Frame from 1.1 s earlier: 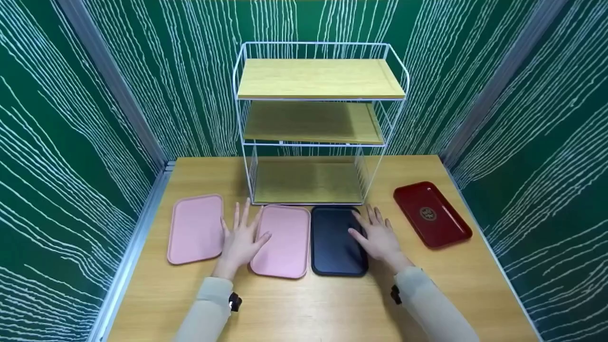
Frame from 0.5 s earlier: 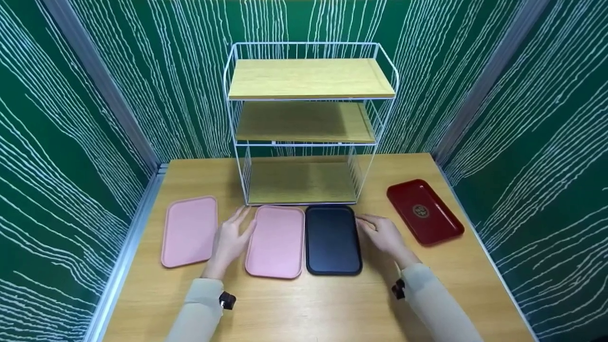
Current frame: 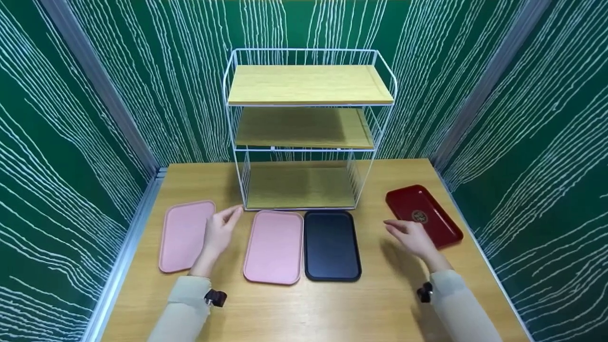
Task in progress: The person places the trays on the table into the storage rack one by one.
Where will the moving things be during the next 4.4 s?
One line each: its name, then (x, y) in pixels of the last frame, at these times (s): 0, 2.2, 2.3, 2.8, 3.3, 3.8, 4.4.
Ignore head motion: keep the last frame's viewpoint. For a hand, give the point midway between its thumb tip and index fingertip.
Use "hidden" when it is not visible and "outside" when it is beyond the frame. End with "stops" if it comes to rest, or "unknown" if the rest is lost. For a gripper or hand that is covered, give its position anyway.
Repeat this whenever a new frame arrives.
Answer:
dark red tray with gold emblem: (422, 217) (421, 217) (418, 216) (416, 216) (412, 218) stops
left hand: (255, 205) (239, 107) stops
right hand: (398, 222) (470, 231) (468, 232) (459, 235) (452, 238) stops

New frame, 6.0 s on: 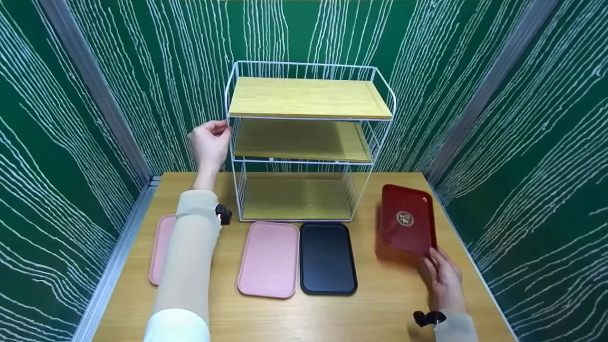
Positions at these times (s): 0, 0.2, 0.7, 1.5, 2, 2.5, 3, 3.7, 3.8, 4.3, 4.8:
dark red tray with gold emblem: (407, 219) (407, 216) (413, 199) (426, 164) (434, 143) (427, 126) (400, 114) (351, 110) (349, 108) (346, 108) (340, 106)
right hand: (445, 245) (446, 243) (450, 228) (467, 197) (473, 182) (465, 168) (443, 156) (404, 141) (403, 137) (402, 125) (395, 123)

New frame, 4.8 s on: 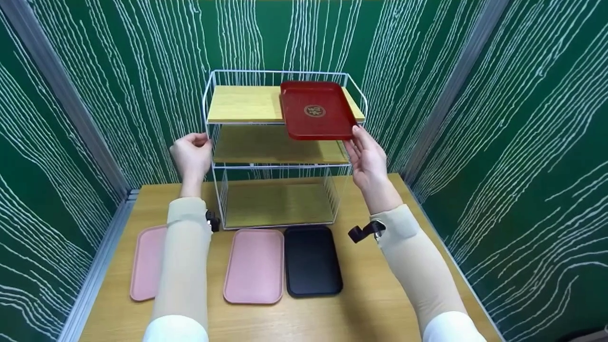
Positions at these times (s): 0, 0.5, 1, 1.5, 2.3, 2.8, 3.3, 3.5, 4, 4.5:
right hand: (367, 124) (361, 123) (357, 122) (355, 121) (351, 118) (349, 118) (350, 118) (351, 123) (347, 163) (341, 214)

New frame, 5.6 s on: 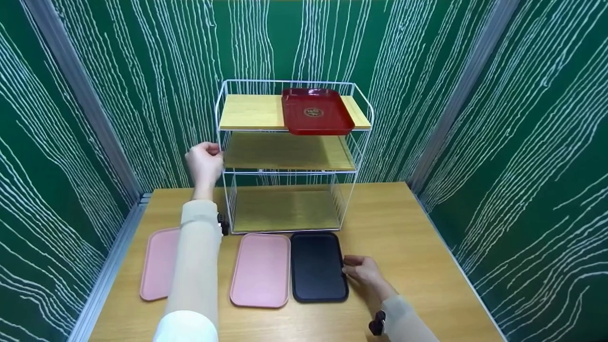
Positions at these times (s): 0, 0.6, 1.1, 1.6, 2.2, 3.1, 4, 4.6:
right hand: (357, 262) (353, 268) (355, 269) (356, 270) (357, 269) (358, 271) (359, 276) (360, 275)

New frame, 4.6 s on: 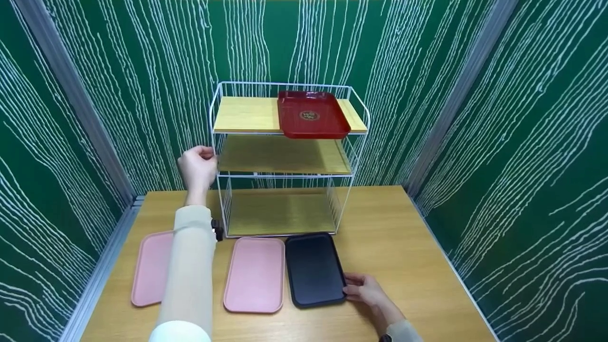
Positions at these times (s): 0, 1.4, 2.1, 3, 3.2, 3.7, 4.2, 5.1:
black tray: (314, 269) (323, 255) (325, 230) (322, 208) (322, 204) (321, 196) (316, 187) (314, 170)
right hand: (356, 280) (367, 271) (367, 252) (363, 232) (363, 228) (361, 221) (359, 209) (357, 187)

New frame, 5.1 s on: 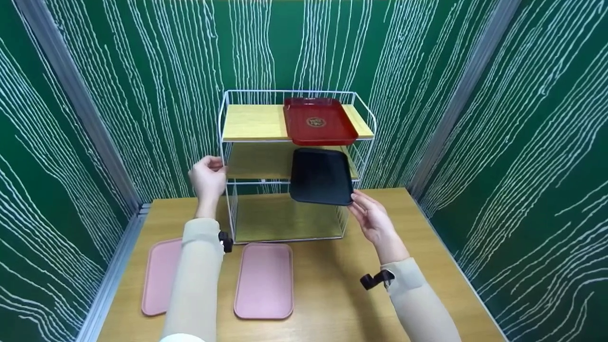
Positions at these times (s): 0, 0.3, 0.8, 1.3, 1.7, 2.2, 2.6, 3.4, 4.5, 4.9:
black tray: (321, 176) (321, 173) (321, 173) (321, 172) (321, 171) (321, 170) (320, 168) (319, 162) stops
right hand: (365, 192) (363, 188) (361, 195) (356, 194) (357, 192) (357, 190) (357, 188) (355, 182) (355, 178) (368, 180)

